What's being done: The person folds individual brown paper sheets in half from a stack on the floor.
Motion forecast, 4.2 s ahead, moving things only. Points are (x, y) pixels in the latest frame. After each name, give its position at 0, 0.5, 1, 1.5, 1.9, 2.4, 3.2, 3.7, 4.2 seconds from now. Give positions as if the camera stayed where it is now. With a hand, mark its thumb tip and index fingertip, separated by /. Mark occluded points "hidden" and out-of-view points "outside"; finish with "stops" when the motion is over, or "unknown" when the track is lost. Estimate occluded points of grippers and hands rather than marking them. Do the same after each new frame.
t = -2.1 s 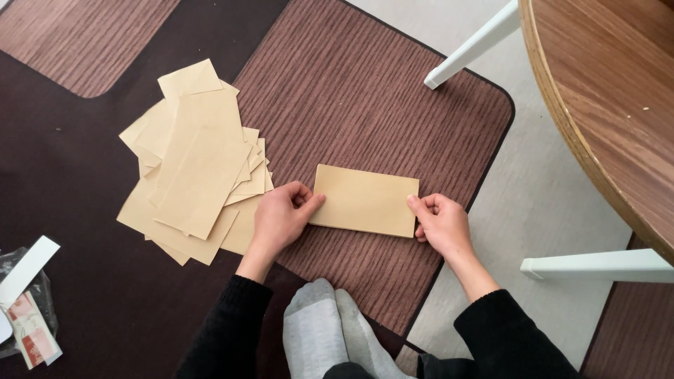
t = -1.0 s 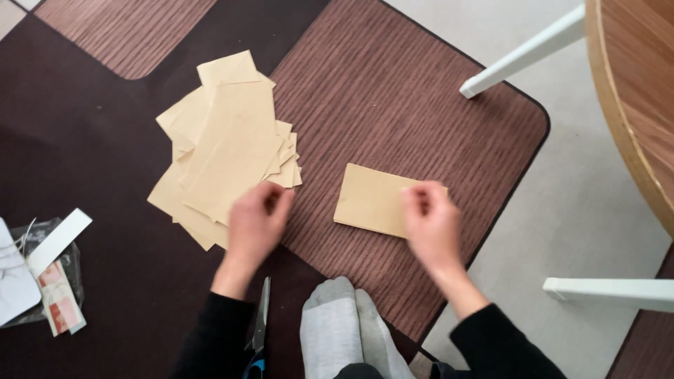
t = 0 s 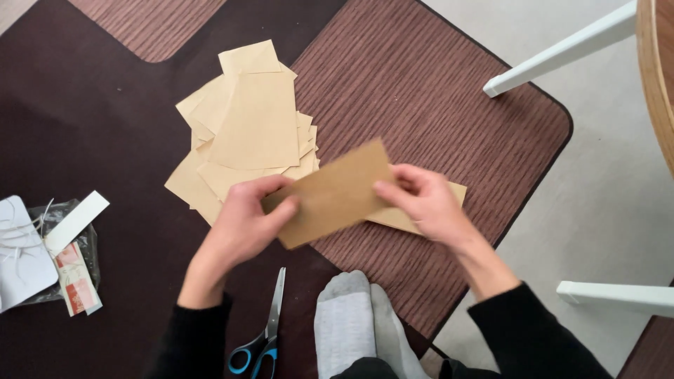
brown paper sheet: (332, 194) (413, 191) (410, 201) (410, 201) (412, 198) (412, 198) (412, 198) hidden hidden
brown paper sheet: (265, 120) (265, 120) (265, 120) (265, 120) (265, 120) (265, 120) (277, 157) (385, 186) (413, 200)
left hand: (295, 202)/(302, 194) (358, 185)/(353, 186) (363, 193)/(354, 194) (361, 188)/(353, 186) (353, 199)/(344, 170) (268, 178)/(265, 136) (259, 173)/(252, 166) (333, 184)/(328, 187) (366, 197)/(354, 198)
right hand: (377, 187)/(375, 173) (458, 209)/(461, 208) (449, 226)/(455, 233) (462, 218)/(468, 224) (464, 211)/(480, 203) (307, 205)/(295, 174) (349, 171)/(374, 138) (437, 190)/(438, 183) (462, 210)/(468, 218)

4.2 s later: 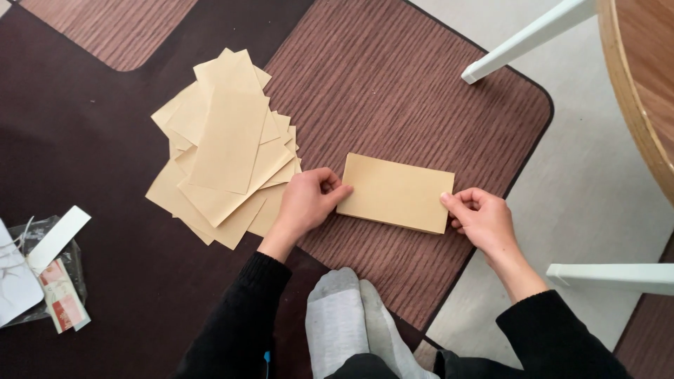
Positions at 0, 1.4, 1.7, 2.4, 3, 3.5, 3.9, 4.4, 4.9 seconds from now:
brown paper sheet: (229, 141) (229, 141) (229, 141) (226, 146) (327, 174) (396, 191) stops
left hand: (349, 192)/(337, 195) (333, 195)/(324, 172) (262, 183)/(257, 153) (245, 193)/(245, 190) (269, 173)/(265, 171) (346, 188)/(336, 191) (349, 191)/(339, 194) (349, 193)/(337, 195) (343, 206)/(338, 184)
right hand: (445, 199)/(452, 206) (463, 202)/(468, 199) (372, 191)/(367, 176) (286, 227)/(280, 198) (388, 174)/(386, 172) (448, 198)/(451, 204) (444, 203)/(450, 210) (444, 206)/(451, 213) (445, 215)/(445, 212)

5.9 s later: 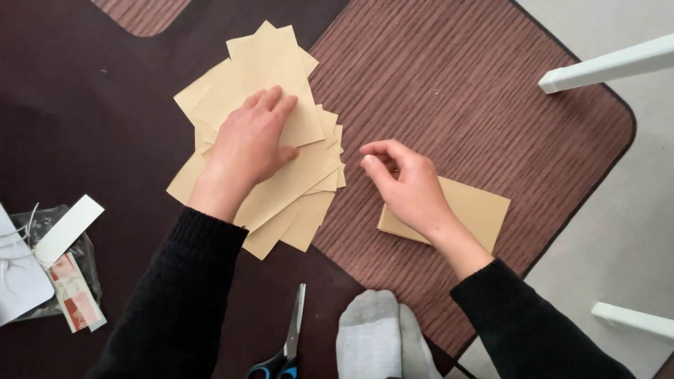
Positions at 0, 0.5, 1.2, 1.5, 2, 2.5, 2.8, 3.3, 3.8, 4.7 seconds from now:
brown paper sheet: (276, 82) (297, 96) (510, 258) (481, 254) (477, 254) (484, 261) (495, 268) stops
brown paper sheet: (216, 103) (216, 103) (216, 103) (216, 103) (216, 103) (216, 103) (216, 103) (216, 103) (262, 112) (419, 265)
left hand: (291, 157)/(293, 100) (304, 129)/(296, 135) (415, 217)/(408, 213) (397, 218)/(382, 216) (399, 217)/(383, 216) (399, 217)/(382, 216) (368, 214)/(358, 211) (269, 163)/(253, 124) (258, 146)/(251, 143) (380, 208)/(369, 164)
right hand: (368, 163)/(362, 153) (388, 167)/(385, 143) (526, 236)/(516, 221) (506, 244)/(506, 246) (497, 244)/(498, 251) (492, 244)/(502, 249) (519, 234)/(519, 233) (329, 250)/(314, 217) (327, 247)/(321, 212) (453, 232)/(448, 222)

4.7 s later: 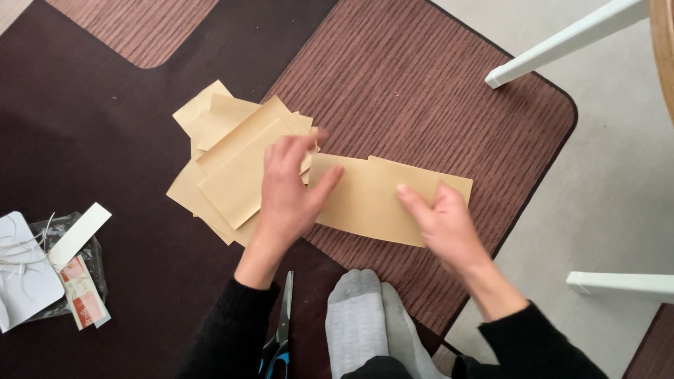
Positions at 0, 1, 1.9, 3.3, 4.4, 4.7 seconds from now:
brown paper sheet: (365, 200) (415, 236) (429, 199) (449, 195) stops
brown paper sheet: (242, 177) (242, 177) (242, 177) (242, 177) (349, 236) (385, 222)
left hand: (339, 170)/(326, 135) (363, 213)/(354, 218) (371, 192)/(357, 197) (309, 188)/(300, 163) (325, 209)/(333, 216) (336, 217)/(329, 215)
right hand: (410, 194)/(407, 188) (455, 231)/(449, 230) (461, 200)/(464, 213) (458, 193)/(456, 182) (390, 198)/(381, 176) (427, 194)/(425, 193)

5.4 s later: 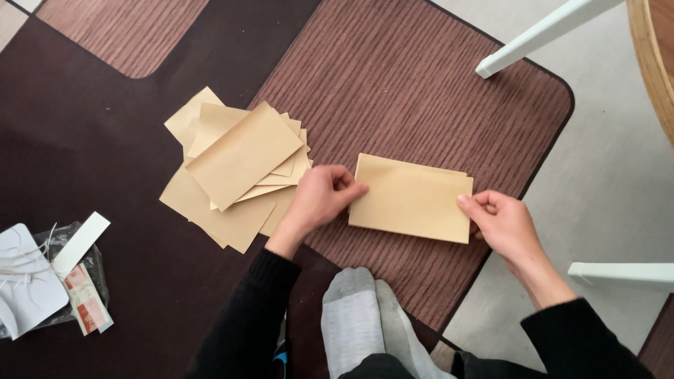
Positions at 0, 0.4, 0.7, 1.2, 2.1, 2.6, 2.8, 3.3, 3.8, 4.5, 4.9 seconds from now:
brown paper sheet: (411, 201) (410, 192) (411, 191) (405, 185) (405, 185) (405, 185) (405, 185) (405, 185) (405, 185) hidden hidden
brown paper sheet: (244, 156) (244, 156) (244, 156) (244, 156) (259, 148) (306, 188) (330, 228) (369, 248) (401, 246) (416, 195) (417, 194)
left hand: (365, 191)/(353, 194) (364, 182)/(352, 185) (365, 182)/(352, 185) (352, 177)/(340, 183) (246, 180)/(248, 171) (294, 217)/(291, 198) (273, 194)/(277, 181) (336, 215)/(341, 202) (352, 229)/(342, 233) (364, 190)/(350, 194) (363, 190)/(351, 195)
right hand: (462, 199)/(465, 209) (456, 194)/(461, 207) (454, 195)/(460, 208) (475, 188)/(479, 197) (317, 211)/(331, 186) (357, 183)/(357, 166) (377, 207)/(372, 188) (418, 212)/(404, 197) (454, 221)/(445, 201) (454, 197)/(461, 210) (452, 197)/(458, 210)

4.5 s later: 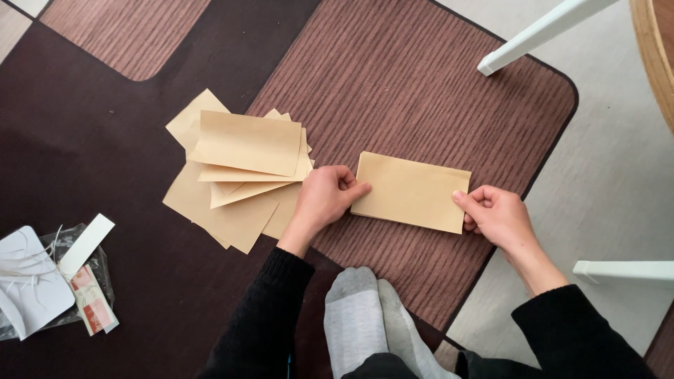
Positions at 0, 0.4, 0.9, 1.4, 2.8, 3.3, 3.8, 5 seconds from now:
brown paper sheet: (411, 194) (410, 193) (393, 190) (393, 190) (393, 190) (393, 190) (393, 190) hidden
brown paper sheet: (246, 143) (246, 143) (246, 143) (246, 143) (306, 180) (338, 194) (394, 221) (408, 191)
left hand: (366, 191)/(353, 195) (366, 191)/(354, 195) (359, 185)/(343, 186) (253, 173)/(255, 158) (277, 197)/(272, 182) (296, 188)/(298, 175) (348, 217)/(338, 220) (366, 190)/(351, 193)
right hand: (457, 197)/(465, 209) (456, 197)/(462, 210) (471, 184)/(472, 205) (376, 189)/(372, 184) (353, 178)/(351, 171) (395, 185)/(379, 171) (447, 228)/(447, 238) (453, 200)/(462, 214)

